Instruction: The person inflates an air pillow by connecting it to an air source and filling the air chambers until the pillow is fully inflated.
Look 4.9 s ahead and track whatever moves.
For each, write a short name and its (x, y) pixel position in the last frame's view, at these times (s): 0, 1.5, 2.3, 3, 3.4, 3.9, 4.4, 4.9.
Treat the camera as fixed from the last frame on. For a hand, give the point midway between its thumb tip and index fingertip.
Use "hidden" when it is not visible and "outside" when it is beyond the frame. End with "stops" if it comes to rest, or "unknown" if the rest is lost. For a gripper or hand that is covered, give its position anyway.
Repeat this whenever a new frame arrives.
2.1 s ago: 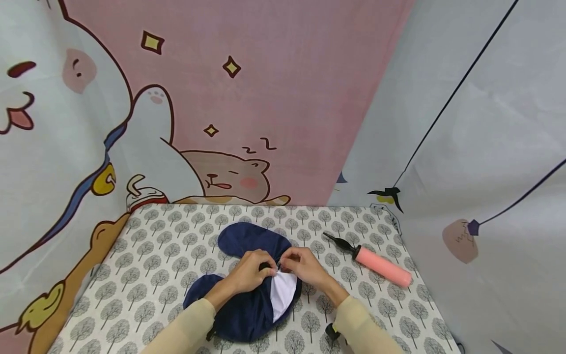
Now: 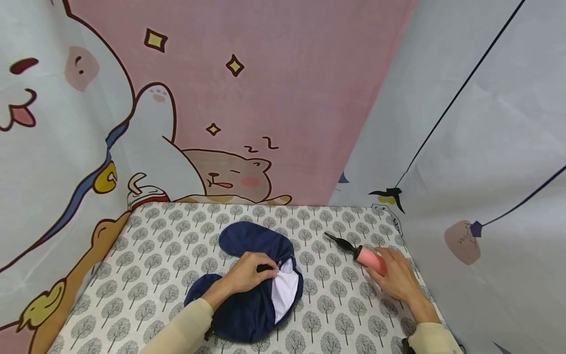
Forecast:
pink hand pump with black nozzle: (372, 261) (372, 259) (346, 258) (334, 259) (333, 259) (332, 261) (330, 261) (327, 266)
left hand: (284, 273) (283, 273) (282, 261) (282, 259) (282, 260) (283, 262) (281, 263) (279, 259)
right hand: (378, 259) (379, 261) (354, 261) (344, 263) (344, 263) (344, 265) (342, 263) (339, 270)

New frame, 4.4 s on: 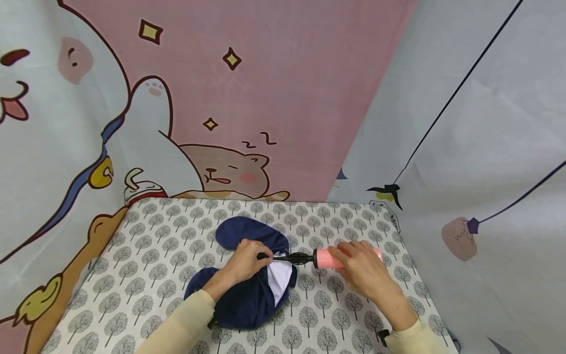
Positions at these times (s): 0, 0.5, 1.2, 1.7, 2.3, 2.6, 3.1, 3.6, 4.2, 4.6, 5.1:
left hand: (279, 259) (276, 255) (276, 252) (275, 251) (274, 249) (275, 250) (275, 252) (275, 252) (274, 253) (288, 249) (307, 256)

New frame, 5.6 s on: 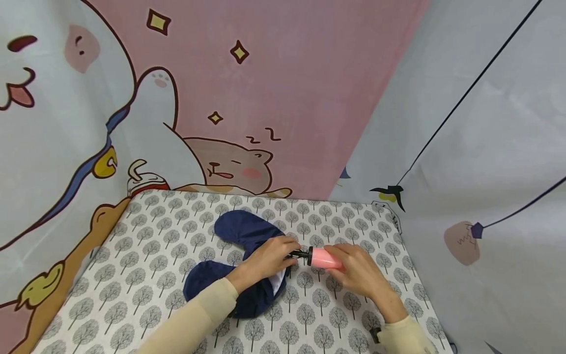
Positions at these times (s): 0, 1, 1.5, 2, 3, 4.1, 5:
pink hand pump with black nozzle: (323, 258) (356, 253) (356, 252) (326, 254) (344, 254) (321, 257) (337, 256)
right hand: (333, 261) (374, 257) (378, 256) (341, 258) (364, 257) (336, 261) (355, 260)

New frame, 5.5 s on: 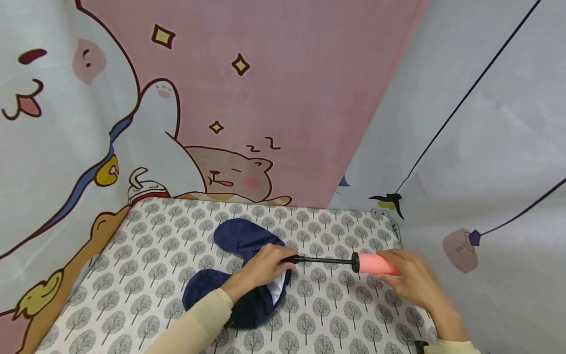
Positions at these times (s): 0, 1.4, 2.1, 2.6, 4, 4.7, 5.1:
pink hand pump with black nozzle: (360, 263) (338, 265) (358, 262) (329, 265) (350, 266) (325, 267) (338, 267)
right hand: (383, 265) (358, 269) (382, 266) (344, 269) (372, 270) (340, 271) (356, 272)

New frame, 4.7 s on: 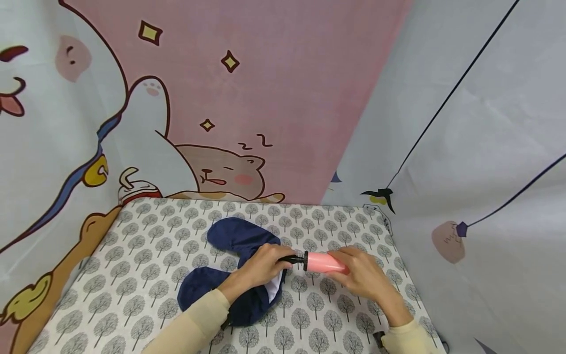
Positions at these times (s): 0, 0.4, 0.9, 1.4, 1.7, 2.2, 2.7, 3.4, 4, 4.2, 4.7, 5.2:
pink hand pump with black nozzle: (318, 263) (331, 263) (350, 259) (323, 261) (319, 262) (338, 262) (334, 262) (319, 260) (343, 261) (352, 259) (328, 262) (322, 260)
right hand: (333, 266) (349, 266) (372, 262) (339, 264) (336, 265) (359, 265) (354, 266) (335, 263) (364, 264) (375, 262) (345, 266) (338, 264)

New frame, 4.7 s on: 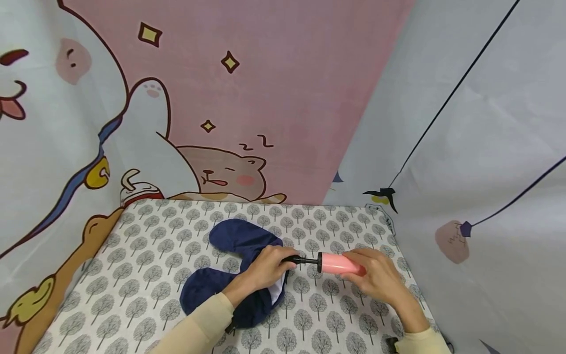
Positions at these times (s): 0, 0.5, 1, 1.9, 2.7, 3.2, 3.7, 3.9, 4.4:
pink hand pump with black nozzle: (330, 263) (324, 261) (350, 260) (321, 262) (351, 261) (331, 261) (324, 261) (332, 262) (357, 258)
right hand: (347, 267) (341, 265) (371, 263) (336, 266) (372, 263) (349, 265) (340, 265) (349, 266) (381, 261)

